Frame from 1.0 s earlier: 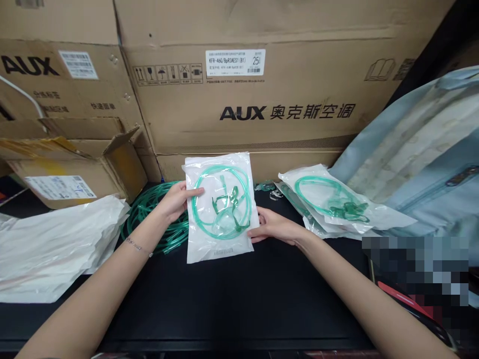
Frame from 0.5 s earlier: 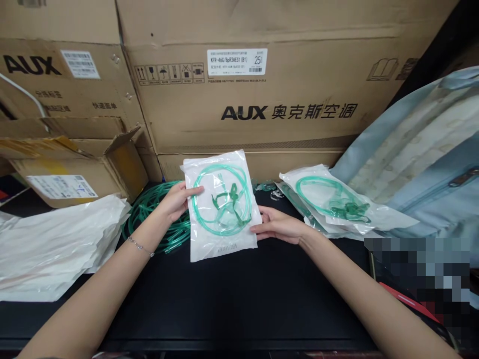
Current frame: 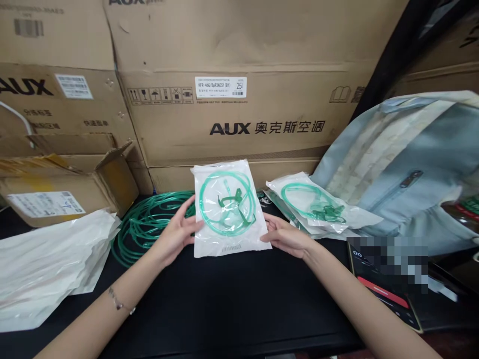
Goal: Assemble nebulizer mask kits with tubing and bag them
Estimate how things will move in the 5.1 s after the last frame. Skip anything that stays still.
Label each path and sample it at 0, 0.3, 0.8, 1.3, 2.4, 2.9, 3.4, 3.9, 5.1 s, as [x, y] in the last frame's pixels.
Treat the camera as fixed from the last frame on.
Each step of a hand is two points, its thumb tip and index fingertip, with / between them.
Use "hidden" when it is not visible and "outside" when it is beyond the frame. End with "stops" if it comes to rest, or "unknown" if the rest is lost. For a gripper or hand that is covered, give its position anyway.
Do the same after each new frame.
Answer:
bagged nebulizer mask kit: [229, 208] [228, 220] [231, 232] [231, 228] hidden [315, 193] stops
left hand: [207, 218]/[198, 195] [210, 233]/[203, 208] [202, 256]/[202, 227] [202, 256]/[206, 230] [244, 264]/[254, 250] [243, 266]/[250, 249] [221, 264]/[231, 242] [222, 264]/[232, 242] [222, 258]/[230, 247]
right hand: [261, 243]/[246, 216] [254, 246]/[247, 217] [258, 255]/[258, 224] [258, 253]/[259, 219] unknown

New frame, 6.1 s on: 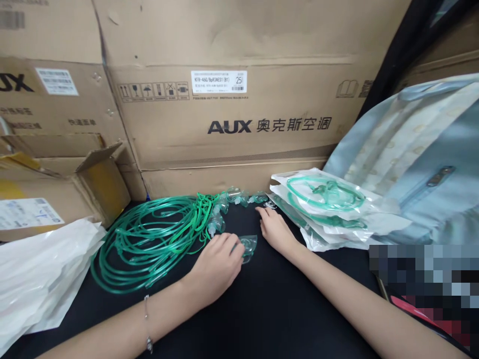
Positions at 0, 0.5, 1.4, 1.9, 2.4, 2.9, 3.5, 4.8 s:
clear green nebulizer mask: [245, 248] [237, 258] [224, 231] [230, 236] [235, 238] [252, 224] [244, 229] [240, 249]
small metal nose clip: hidden [248, 229] [227, 256] [227, 256] [234, 256] [239, 256] [226, 259] [230, 237]
left hand: [239, 254]/[243, 254] [229, 250]/[236, 250] [224, 228]/[228, 218] [223, 223]/[232, 222] [232, 230]/[238, 225] [238, 255]/[242, 256] [225, 257]/[229, 263] [231, 241]/[229, 242]
right hand: [263, 220]/[254, 209] [252, 229]/[241, 223] [235, 244]/[233, 233] [238, 241]/[231, 223] [243, 236]/[239, 227] [244, 226]/[246, 219] [241, 233]/[241, 228] [230, 256]/[239, 248]

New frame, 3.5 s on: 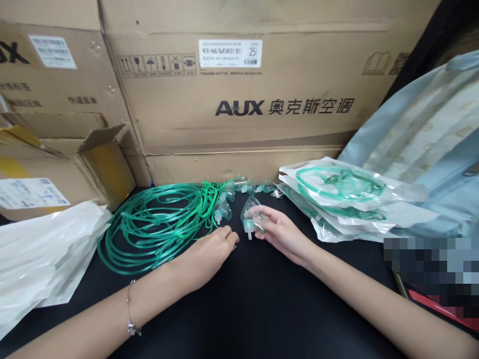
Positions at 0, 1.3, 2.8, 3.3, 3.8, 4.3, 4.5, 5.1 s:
clear green nebulizer mask: [253, 216] [249, 237] [251, 240] [250, 240] [253, 242] [247, 244] [248, 247] [245, 238]
small metal nose clip: [235, 245] [242, 222] [244, 227] [246, 227] [246, 231] [243, 234] [243, 235] [243, 228]
left hand: [232, 244]/[237, 250] [240, 228]/[238, 229] [244, 230]/[235, 227] [243, 229]/[234, 223] [247, 231]/[234, 230] [249, 231]/[228, 230] [248, 234]/[229, 232] [243, 231]/[227, 229]
right hand: [251, 219]/[250, 216] [239, 242]/[248, 235] [248, 227]/[245, 237] [249, 226]/[246, 236] [250, 228]/[249, 238] [246, 237]/[243, 239] [246, 240]/[244, 241] [248, 229]/[247, 234]

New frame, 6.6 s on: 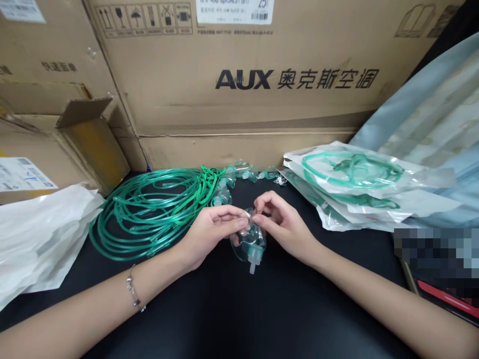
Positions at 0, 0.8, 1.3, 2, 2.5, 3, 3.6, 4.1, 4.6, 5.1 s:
clear green nebulizer mask: [250, 240] [248, 238] [248, 241] [246, 241] [245, 244] [255, 248] [260, 247] [259, 252] [251, 223] [250, 221]
small metal nose clip: [249, 217] [251, 221] [249, 224] [249, 223] [251, 224] [256, 231] [256, 230] [258, 228] [243, 206] [247, 203]
left hand: [250, 220]/[251, 220] [249, 223]/[245, 225] [250, 227]/[246, 233] [250, 229]/[253, 229] [253, 220]/[252, 224] [256, 227]/[258, 230] [257, 228]/[259, 234] [248, 217]/[245, 231] [247, 223]/[243, 211] [245, 229]/[241, 206]
right hand: [249, 218]/[257, 215] [255, 224]/[255, 225] [253, 226]/[253, 231] [252, 227]/[260, 224] [253, 225]/[256, 209] [257, 234]/[267, 240] [256, 233]/[270, 242] [271, 228]/[264, 238] [258, 212]/[248, 194] [262, 214]/[249, 197]

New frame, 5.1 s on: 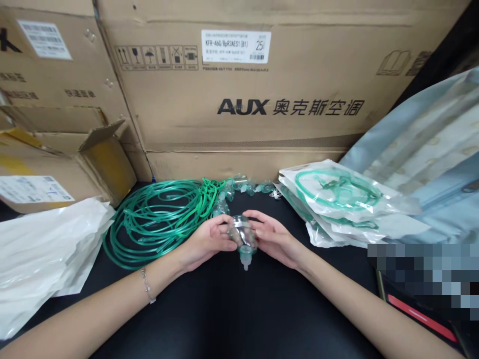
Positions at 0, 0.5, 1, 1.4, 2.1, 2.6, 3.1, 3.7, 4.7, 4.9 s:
clear green nebulizer mask: [243, 238] [245, 228] [242, 234] stops
left hand: [238, 247]/[236, 224] [246, 241]/[240, 224] [241, 241]/[236, 235] [233, 247]/[233, 223] [225, 281]/[228, 246] [225, 282]/[229, 246] unknown
right hand: [253, 234]/[243, 216] [246, 233]/[244, 215] [243, 230]/[246, 223] [254, 227]/[251, 218] [256, 267]/[251, 241] unknown

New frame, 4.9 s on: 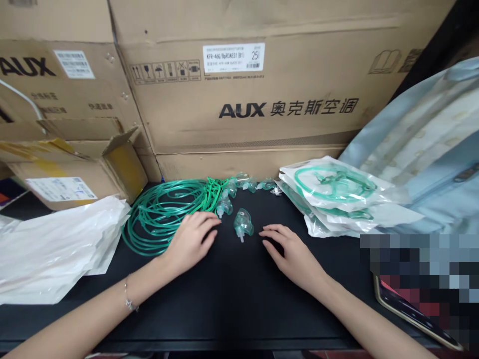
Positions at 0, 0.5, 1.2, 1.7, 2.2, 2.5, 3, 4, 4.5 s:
clear green nebulizer mask: [243, 223] [243, 223] [243, 223] [243, 223] [243, 223] [243, 223] [243, 223] [227, 236] [233, 216]
small metal nose clip: [244, 213] [244, 213] hidden hidden hidden hidden hidden [229, 226] [236, 208]
green elastic strap: hidden [210, 196] [210, 187] [198, 159] [253, 202] [238, 195] [255, 230] [290, 264] [279, 263]
left hand: [216, 230]/[221, 223] [211, 206]/[210, 208] [209, 186]/[208, 189] [168, 163]/[164, 165] [226, 207]/[216, 215] [215, 199]/[207, 207] [246, 247]/[240, 248] [227, 247]/[235, 225] [236, 230]/[229, 207]
right hand: [266, 240]/[258, 236] [262, 230]/[254, 228] [212, 198]/[206, 192] [222, 174]/[217, 181] [278, 181]/[279, 187] [275, 184]/[276, 190] [278, 186]/[272, 181] [250, 205]/[252, 217] [250, 211]/[237, 207]

